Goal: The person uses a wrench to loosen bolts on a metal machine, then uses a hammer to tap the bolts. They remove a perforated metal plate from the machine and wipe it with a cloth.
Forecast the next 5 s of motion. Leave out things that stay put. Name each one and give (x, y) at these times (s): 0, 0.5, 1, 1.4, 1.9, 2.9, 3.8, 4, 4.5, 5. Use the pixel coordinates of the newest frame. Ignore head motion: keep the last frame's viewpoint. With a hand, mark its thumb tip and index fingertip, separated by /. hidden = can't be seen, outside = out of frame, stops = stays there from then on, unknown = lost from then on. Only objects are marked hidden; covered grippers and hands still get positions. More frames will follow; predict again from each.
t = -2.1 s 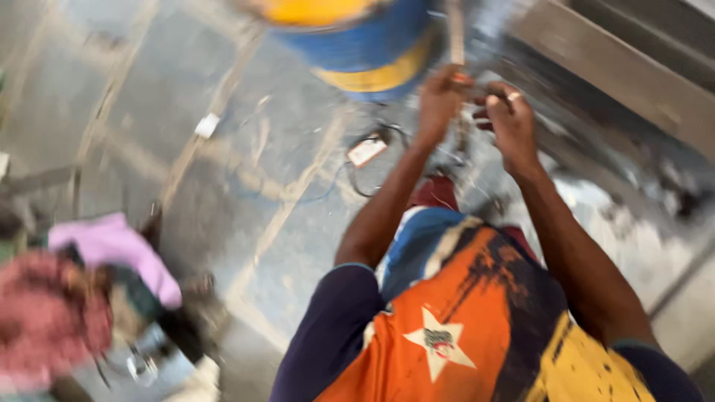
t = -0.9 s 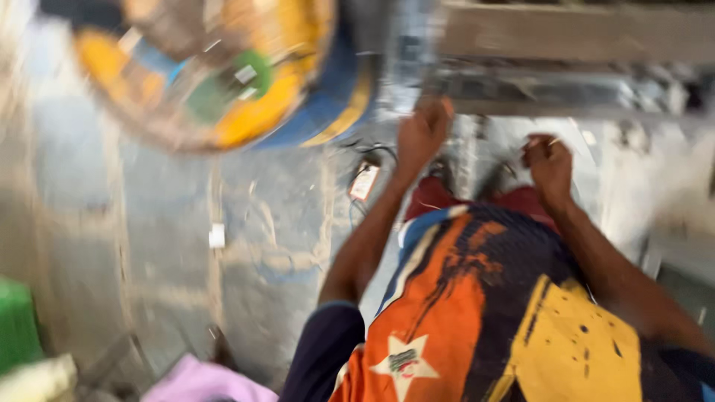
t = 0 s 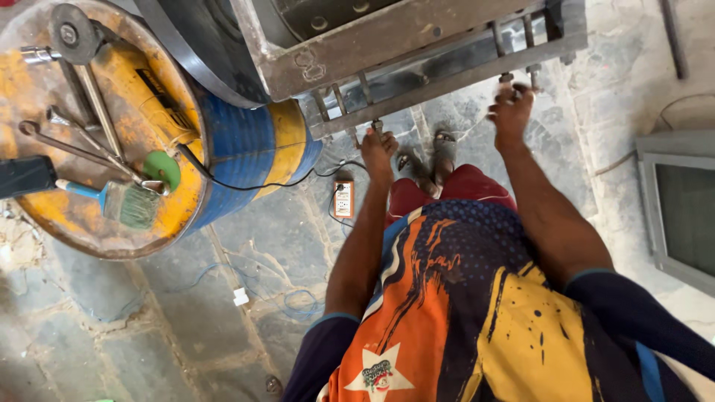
long hex adjusting bolt: (375, 121) (370, 126) (351, 132) (352, 144) (367, 140) (401, 150) stops
long hex adjusting bolt: (505, 76) (498, 93) (484, 95) (480, 109) (502, 107) (522, 105) (531, 139) stops
left hand: (376, 135)/(382, 134) (359, 133)/(379, 133) (352, 138)/(370, 139) (355, 146)/(363, 148) (374, 140)/(381, 146) (380, 128)/(395, 136) (399, 88)/(397, 85) (403, 87)/(396, 84) (399, 93)/(393, 91) (402, 88)/(395, 87)
right hand: (507, 88)/(509, 89) (507, 102)/(495, 105) (501, 102)/(483, 106) (495, 117)/(482, 117) (520, 114)/(496, 117) (537, 113)/(514, 115) (524, 74)/(535, 78) (527, 72)/(539, 67) (522, 75)/(530, 75) (525, 78)/(532, 81)

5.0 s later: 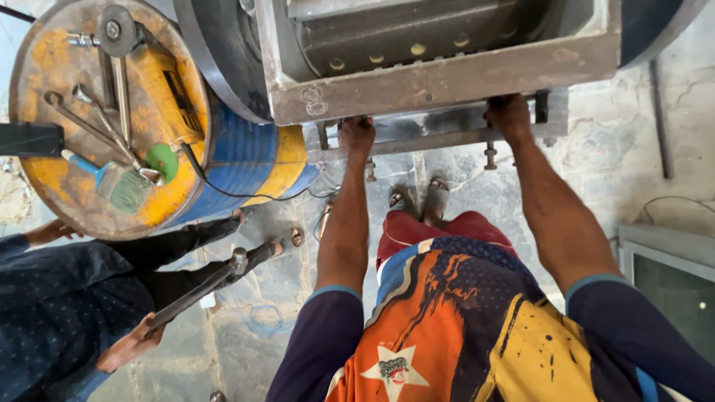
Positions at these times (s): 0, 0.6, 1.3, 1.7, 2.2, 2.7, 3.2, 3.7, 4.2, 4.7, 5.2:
steel sledge hammer: (208, 287) (208, 287) (208, 287) (208, 287) (208, 287) (208, 287) (208, 287) (208, 287) (208, 287) (208, 287) (125, 188)
left hand: (371, 119)/(365, 119) (373, 126)/(365, 118) (381, 124)/(375, 118) (378, 122)/(373, 119) (378, 121)/(368, 119) (371, 124)/(365, 120) (371, 128)/(362, 128) (372, 124)/(362, 122) (353, 141)/(348, 127) (158, 180)/(153, 170) (147, 100)/(147, 100)
right hand: (483, 107)/(489, 110) (480, 113)/(493, 108) (485, 115)/(495, 111) (485, 113)/(488, 115) (482, 114)/(486, 119) (488, 110)/(495, 107) (477, 117)/(485, 115) (486, 100)/(491, 108) (425, 144)/(428, 133) (193, 192)/(191, 184) (173, 185)/(183, 172)

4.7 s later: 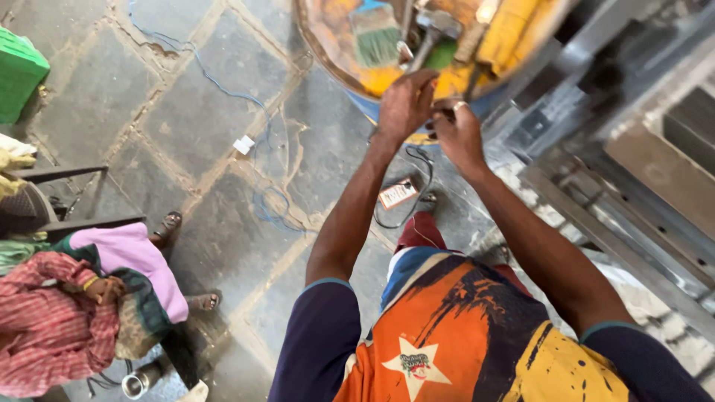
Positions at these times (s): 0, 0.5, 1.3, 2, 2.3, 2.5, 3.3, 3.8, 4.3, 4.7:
steel sledge hammer: (425, 54) (423, 80) (509, 147) (652, 364) (653, 380) (658, 377) (684, 366) (665, 354) outside outside
dark steel chisel: hidden hidden hidden (709, 292) (714, 282) (707, 278) outside outside (701, 292) (705, 289)
left hand: (435, 83)/(437, 72) (440, 5)/(435, 4) unknown
right hand: (437, 115)/(437, 106) (406, 91)/(419, 88) (489, 187)/(510, 167) (609, 340)/(604, 344) (612, 349)/(604, 350) (618, 347)/(610, 348) (639, 355)/(634, 337) (627, 338)/(613, 324) (610, 397)/(602, 374) (553, 401)/(548, 386)

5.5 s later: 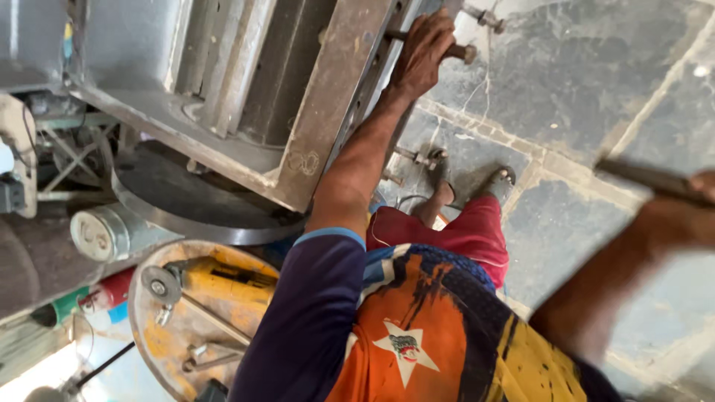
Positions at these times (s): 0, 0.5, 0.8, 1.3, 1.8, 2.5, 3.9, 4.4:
steel sledge hammer: (676, 186) (548, 146) (537, 159) (591, 179) (439, 168) (483, 150) (556, 171) (473, 157)
dark steel chisel: (430, 45) (382, 80) (363, 102) (383, 86) (380, 89) (392, 83) (403, 81) (405, 79)
left hand: (440, 44)/(450, 38) (387, 82)/(398, 71) (369, 107)/(378, 99) (391, 88)/(399, 86) (387, 88)/(397, 83) (394, 84)/(407, 77) (402, 80)/(424, 61) (406, 79)/(425, 66)
right hand: (627, 167)/(597, 168) (548, 157)/(522, 171) (537, 173)/(513, 184) (593, 195)/(556, 198) (442, 177)/(428, 187) (486, 162)/(468, 173) (544, 184)/(513, 187) (469, 163)/(449, 179)

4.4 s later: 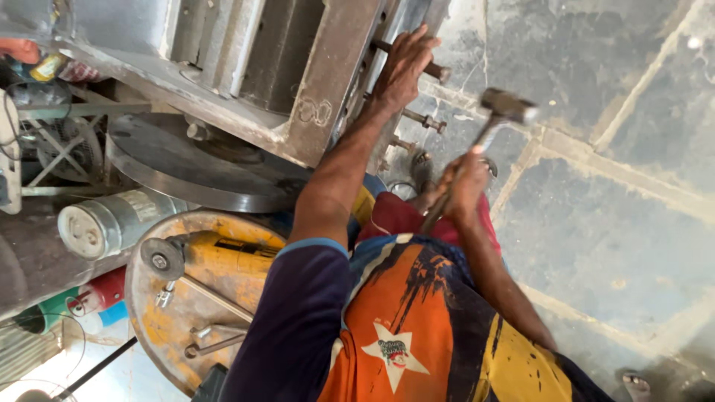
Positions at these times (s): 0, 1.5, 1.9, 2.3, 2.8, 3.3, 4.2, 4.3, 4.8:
steel sledge hammer: (483, 140) (485, 118) (451, 112) (459, 121) (487, 111) (313, 240) (280, 255) (275, 334) (275, 334)
dark steel chisel: (411, 60) (409, 35) (402, 55) (404, 55) (385, 115) (271, 280) (251, 281) (248, 294) (235, 362)
left hand: (412, 60)/(432, 45) (410, 37)/(435, 22) (402, 60)/(422, 48) (405, 61)/(425, 45) (404, 107)/(409, 94) (284, 265)/(273, 256) (256, 262)/(254, 260) (241, 271)/(237, 269) (247, 184)/(248, 177)
right hand: (478, 146)/(457, 163) (484, 129)/(458, 146) (454, 125)/(432, 142) (460, 125)/(437, 144) (477, 132)/(472, 158) (310, 275)/(316, 274) (268, 277)/(260, 271) (256, 280)/(251, 277) (269, 129)/(271, 121)

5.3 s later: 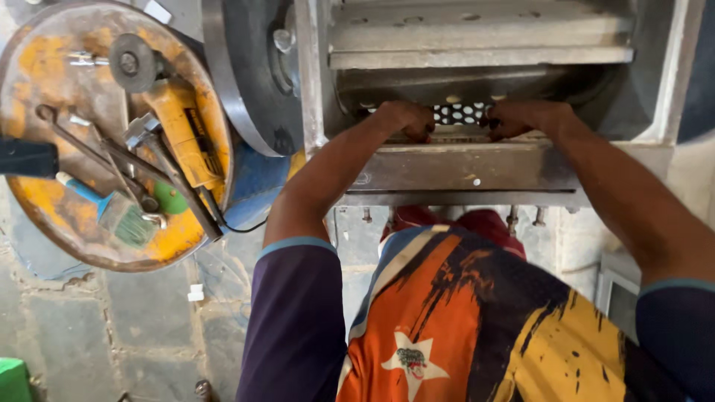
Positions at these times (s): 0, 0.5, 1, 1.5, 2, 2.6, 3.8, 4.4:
steel sledge hammer: (171, 170) (171, 170) (171, 170) (171, 170) (171, 170) (171, 170) (171, 170) (140, 101)
dark steel chisel: (123, 174) (123, 174) (123, 174) (123, 174) (123, 174) (123, 174) hidden (136, 75)
left hand: (429, 142)/(428, 133) (439, 140)/(444, 127) (440, 138)/(441, 130) (441, 132)/(438, 128) (444, 128)/(437, 121) (441, 124)/(437, 119) (210, 62)/(212, 64) (180, 73)/(172, 80)
right hand: (492, 140)/(486, 129) (480, 114)/(487, 116) (463, 123)/(463, 122) (462, 125)/(467, 121) (459, 129)/(461, 112) (472, 119)/(465, 107) (224, 59)/(253, 70) (182, 79)/(190, 53)

